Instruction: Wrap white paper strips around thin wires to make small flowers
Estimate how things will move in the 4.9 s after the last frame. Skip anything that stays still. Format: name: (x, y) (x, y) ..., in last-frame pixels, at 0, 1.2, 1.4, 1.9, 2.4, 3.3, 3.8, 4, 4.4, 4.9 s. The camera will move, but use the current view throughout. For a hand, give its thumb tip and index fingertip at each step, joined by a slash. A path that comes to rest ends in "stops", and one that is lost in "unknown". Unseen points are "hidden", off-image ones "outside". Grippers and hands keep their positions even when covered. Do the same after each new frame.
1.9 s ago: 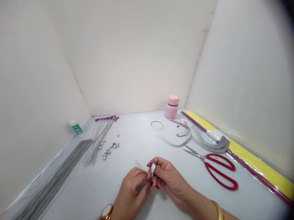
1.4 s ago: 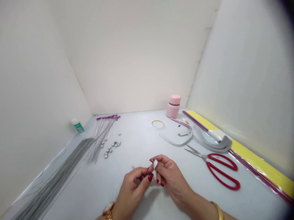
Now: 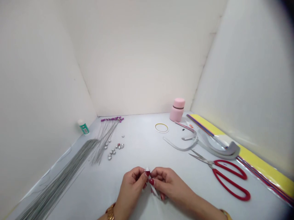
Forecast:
white paper strip being folded into a flower: (149, 176) (152, 177) (150, 177) (146, 172) (145, 170) (149, 175) (153, 181) (154, 181) (157, 174) (155, 176)
left hand: (148, 171)/(148, 181) (150, 174)/(152, 176) (149, 171)/(150, 175) (142, 164)/(144, 171) (140, 163)/(142, 169) (146, 170)/(147, 174) (150, 175)/(152, 183) (151, 177)/(154, 184) (153, 179)/(154, 189) (152, 179)/(154, 192)
right hand: (150, 179)/(150, 182) (151, 170)/(154, 179) (150, 176)/(153, 182) (152, 179)/(150, 173) (160, 167)/(160, 170) (149, 173)/(150, 183) (150, 174)/(150, 174) (154, 167)/(153, 174) (173, 148)/(170, 150) (154, 165)/(154, 176)

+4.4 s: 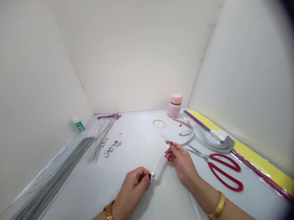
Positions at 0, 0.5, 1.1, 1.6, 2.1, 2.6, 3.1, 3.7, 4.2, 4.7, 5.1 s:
white paper strip being folded into a flower: (154, 169) (152, 172) (152, 169) (150, 165) (151, 163) (153, 165) (152, 165) (151, 170) (152, 166) (153, 164) (152, 168)
left hand: (150, 174)/(151, 184) (149, 174)/(151, 187) (148, 175)/(151, 180) (149, 172)/(151, 183) (148, 172)/(152, 178) (148, 174)/(152, 181) (149, 174)/(154, 175) (147, 174)/(152, 176) (148, 170)/(151, 172) (148, 173)/(152, 178) (149, 170)/(151, 178)
right hand: (170, 143)/(168, 145) (151, 161)/(151, 171) (150, 166)/(155, 174) (149, 166)/(153, 174) (149, 165)/(154, 172) (152, 164)/(154, 175) (152, 162)/(154, 173) (152, 163)/(153, 174) (152, 164)/(152, 174) (151, 164)/(153, 174) (152, 165)/(155, 176)

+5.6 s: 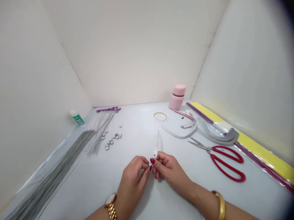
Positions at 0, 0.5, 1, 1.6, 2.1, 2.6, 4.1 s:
left hand: (147, 168)/(151, 173) (152, 165)/(150, 170) (152, 164)/(151, 170) (148, 160)/(146, 157) (151, 163)/(152, 167) (155, 169)/(157, 174) (148, 166)/(147, 153)
right hand: (151, 160)/(155, 168) (152, 158)/(154, 167) (153, 154)/(155, 166) (152, 158)/(153, 166) (153, 156)/(153, 165) (156, 153)/(156, 162) (151, 161)/(154, 167)

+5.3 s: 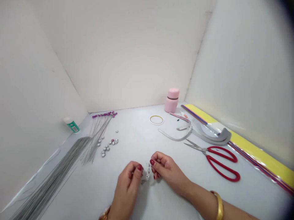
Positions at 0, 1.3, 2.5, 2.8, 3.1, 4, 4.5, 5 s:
white paper strip being folded into a flower: (148, 172) (147, 171) (144, 179) (144, 183) (144, 181) (147, 174) (145, 169) (147, 171)
left hand: (144, 170)/(146, 178) (147, 173)/(147, 165) (150, 172)/(151, 173) (148, 172)/(149, 174) (148, 169)/(150, 176) (147, 169)/(147, 173) (145, 166)/(147, 167) (148, 173)/(150, 179)
right hand: (151, 160)/(153, 165) (148, 163)/(150, 171) (149, 167)/(152, 175) (149, 168)/(151, 176) (149, 166)/(150, 174) (148, 171)/(149, 177) (149, 165)/(150, 173) (148, 164)/(150, 174)

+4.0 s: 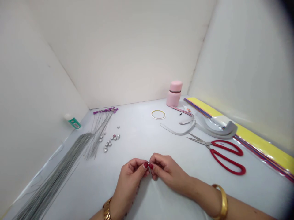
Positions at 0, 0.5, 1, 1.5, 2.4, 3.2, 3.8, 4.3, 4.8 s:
white paper strip being folded into a flower: (148, 169) (147, 164) (149, 165) (147, 162) (148, 163) (148, 167) (148, 168) (147, 165) (149, 167)
left hand: (148, 163)/(149, 167) (146, 161)/(149, 162) (150, 167)/(152, 173) (148, 163)/(148, 170) (146, 163)/(147, 168) (147, 164)/(148, 171) (147, 164)/(149, 179) (145, 162)/(147, 173) (148, 165)/(150, 176)
right hand: (150, 165)/(151, 171) (151, 159)/(152, 167) (150, 159)/(152, 168) (150, 159)/(151, 167) (151, 161)/(152, 169) (149, 166)/(152, 173) (149, 164)/(152, 174) (149, 162)/(148, 165) (149, 162)/(151, 167)

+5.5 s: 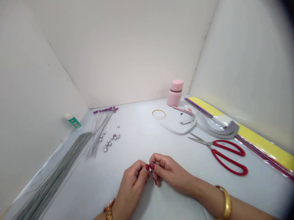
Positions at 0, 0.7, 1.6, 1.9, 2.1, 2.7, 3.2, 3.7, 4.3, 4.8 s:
white paper strip being folded into a flower: (150, 169) (150, 163) stops
left hand: (147, 165)/(148, 174) (146, 171)/(151, 162) (148, 165)/(150, 170) (145, 166)/(149, 169) (144, 167)/(149, 166) (147, 165)/(149, 163) (146, 164)/(148, 164) (145, 168)/(152, 167) (146, 165)/(149, 165) (147, 162)/(149, 163)
right hand: (150, 165)/(152, 171) (154, 161)/(153, 167) (149, 166)/(152, 173) (150, 164)/(148, 171) (150, 163)/(148, 171) (150, 161)/(148, 168) (149, 163)/(150, 169) (149, 164)/(147, 166) (150, 163)/(149, 168) (149, 164)/(150, 169)

